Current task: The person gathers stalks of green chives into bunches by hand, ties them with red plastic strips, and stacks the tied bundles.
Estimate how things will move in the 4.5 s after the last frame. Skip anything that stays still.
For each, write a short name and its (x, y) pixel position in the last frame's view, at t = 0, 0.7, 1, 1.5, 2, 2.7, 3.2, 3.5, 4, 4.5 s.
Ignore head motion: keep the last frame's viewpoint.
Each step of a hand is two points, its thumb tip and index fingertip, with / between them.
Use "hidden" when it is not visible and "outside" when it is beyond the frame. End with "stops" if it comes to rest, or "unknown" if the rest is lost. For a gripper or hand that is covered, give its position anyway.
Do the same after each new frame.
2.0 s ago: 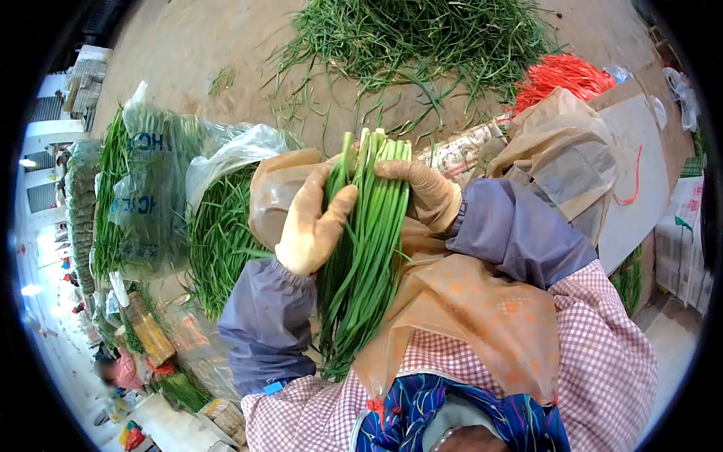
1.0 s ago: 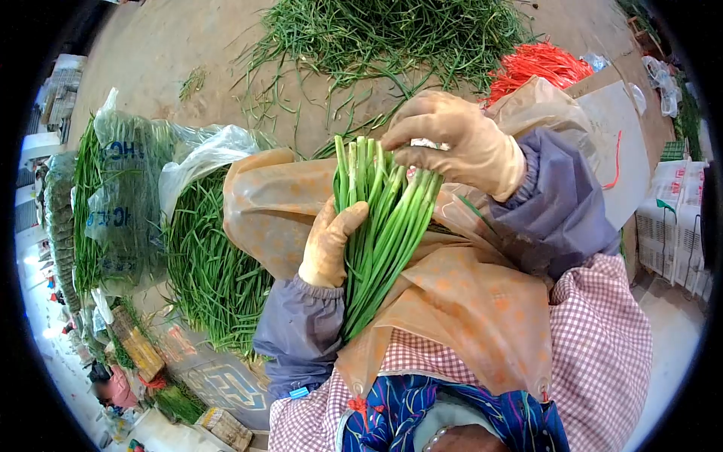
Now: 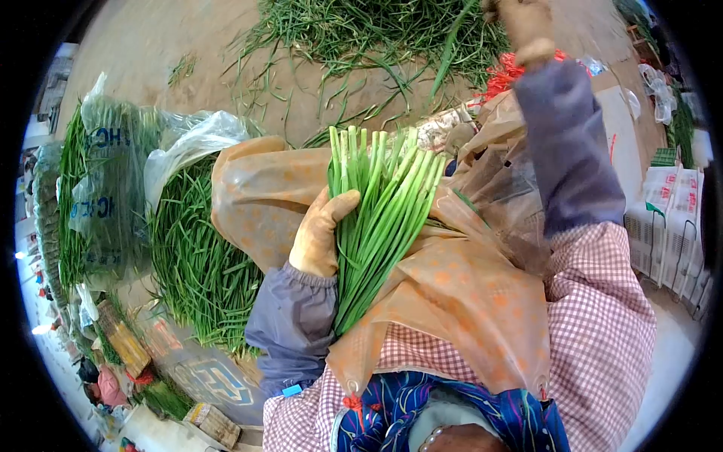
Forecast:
bunch of green chives: (375, 220) (372, 218) (354, 210) (493, 79) (686, 227) hidden hidden hidden hidden hidden
bunch of green chives: hidden hidden hidden hidden hidden hidden (169, 303) (168, 310) (175, 315) (147, 315)
left hand: (354, 195)/(365, 178) (381, 208)/(378, 172) (404, 236)/(395, 197) (484, 228)/(477, 175) (430, 228)/(434, 177) (181, 335)/(173, 322) (202, 326)/(193, 319) (187, 317)/(181, 311) (192, 316)/(183, 311) (156, 318)/(148, 311)
right hand: outside (508, 85)/(455, 74) (406, 178)/(390, 128) (636, 46)/outside (667, 155)/(672, 135) (303, 27)/(291, 8) (175, 302)/(159, 296) (175, 299)/(159, 287) (186, 318)/(164, 316) (162, 315)/(150, 307)

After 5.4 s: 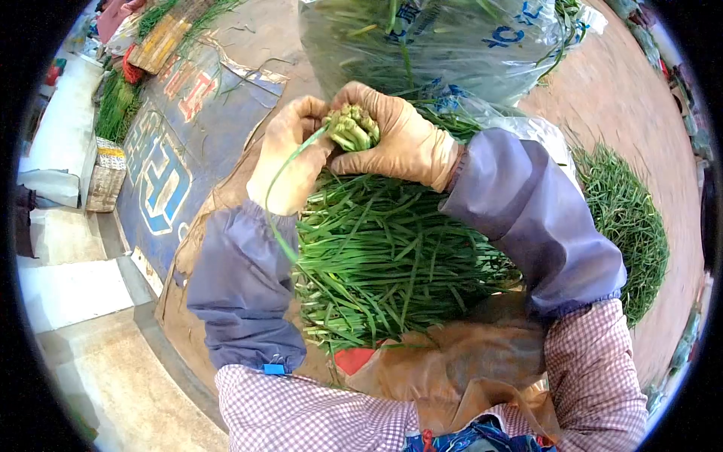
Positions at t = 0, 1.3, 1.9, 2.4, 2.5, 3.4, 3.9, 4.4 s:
bunch of green chives: (357, 138) (599, 442) (592, 418) (590, 395) (593, 403) (588, 410) (574, 398) (583, 411)

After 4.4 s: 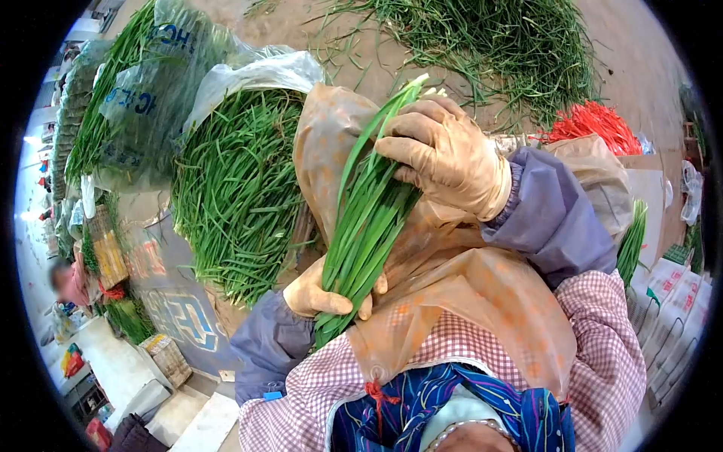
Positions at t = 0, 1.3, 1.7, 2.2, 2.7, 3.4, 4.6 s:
bunch of green chives: (371, 209) (373, 184) (376, 185) (372, 186) (378, 183) (377, 182) (347, 159)
left hand: (348, 311)/(381, 266) (346, 303)/(365, 261) (354, 300)/(365, 259) (349, 298)/(364, 256) (346, 299)/(362, 250) (344, 293)/(358, 264) (324, 276)/(353, 245)
right hand: (405, 174)/(382, 147) (631, 141)/(624, 145) (461, 122)/(453, 96) (456, 132)/(448, 83) (569, 148)/(552, 142) (511, 19)/(501, 14) (454, 82)/(449, 70)

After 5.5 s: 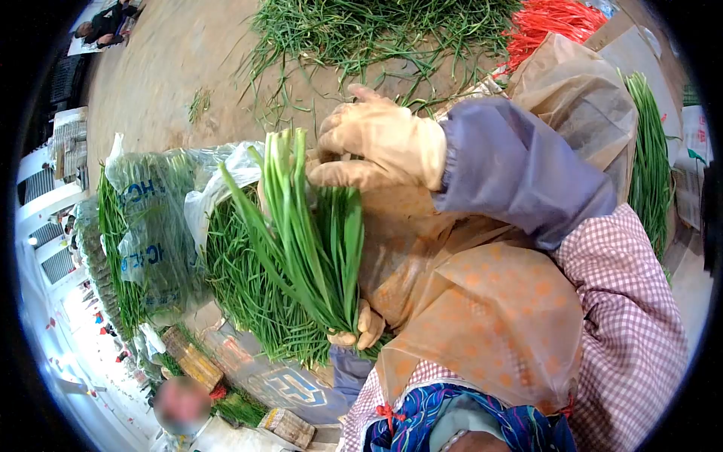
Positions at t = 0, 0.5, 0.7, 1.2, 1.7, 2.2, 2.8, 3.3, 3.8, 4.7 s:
bunch of green chives: (313, 240) (321, 233) (319, 232) (327, 237) (327, 236) (343, 236) (376, 230) (443, 237) (421, 242) (416, 236)
left hand: (348, 339)/(360, 310) (353, 334)/(364, 308) (348, 333)/(359, 307) (352, 340)/(362, 319) (351, 339)/(361, 312) (362, 338)/(371, 295) (379, 327)/(348, 283) (428, 293)/(406, 199) (447, 278)/(428, 199) (429, 265)/(423, 210)
right hand: (334, 181)/(313, 163) (346, 53)/(335, 44) (367, 56)/(366, 40) (378, 184)/(371, 176) (362, 85)/(358, 86) (369, 79)/(367, 91) (381, 84)/(319, 128) (419, 91)/(392, 157) (441, 190)/(431, 173) (436, 159)/(408, 154)

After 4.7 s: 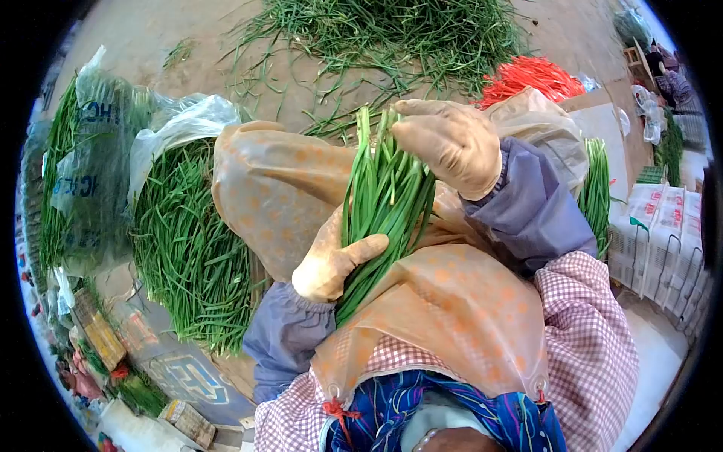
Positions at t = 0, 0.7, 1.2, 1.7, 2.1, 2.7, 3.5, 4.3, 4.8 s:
bunch of green chives: (382, 209) (382, 202) (383, 203) (388, 197) (389, 190) (389, 189) (413, 203) (543, 65) (554, 77)
left hand: (388, 241)/(386, 193) (389, 241)/(383, 192) (393, 238)/(382, 189) (394, 234)/(384, 188) (393, 234)/(386, 185) (356, 201)/(381, 193) (401, 235)/(409, 205) (455, 86)/outside (528, 105)/(518, 45)
right hand: (420, 141)/(402, 126) (466, 84)/(443, 76) (382, 127)/(380, 112) (391, 133)/(389, 110) (424, 34)/(412, 49) (460, 19)/(440, 19) (432, 97)/(370, 76) (587, 18)/(580, 5) (600, 79)/(593, 44)

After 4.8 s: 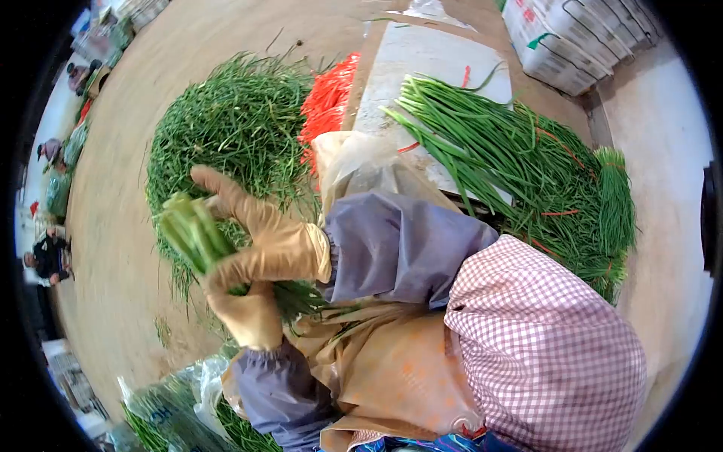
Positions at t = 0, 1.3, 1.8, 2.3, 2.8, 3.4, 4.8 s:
bunch of green chives: (232, 260) (469, 129) hidden hidden hidden hidden hidden
left hand: (266, 263)/(218, 244) (323, 387)/(300, 358) outside outside outside outside outside
right hand: (209, 274)/(197, 207) (409, 100)/(397, 70) outside outside outside outside outside

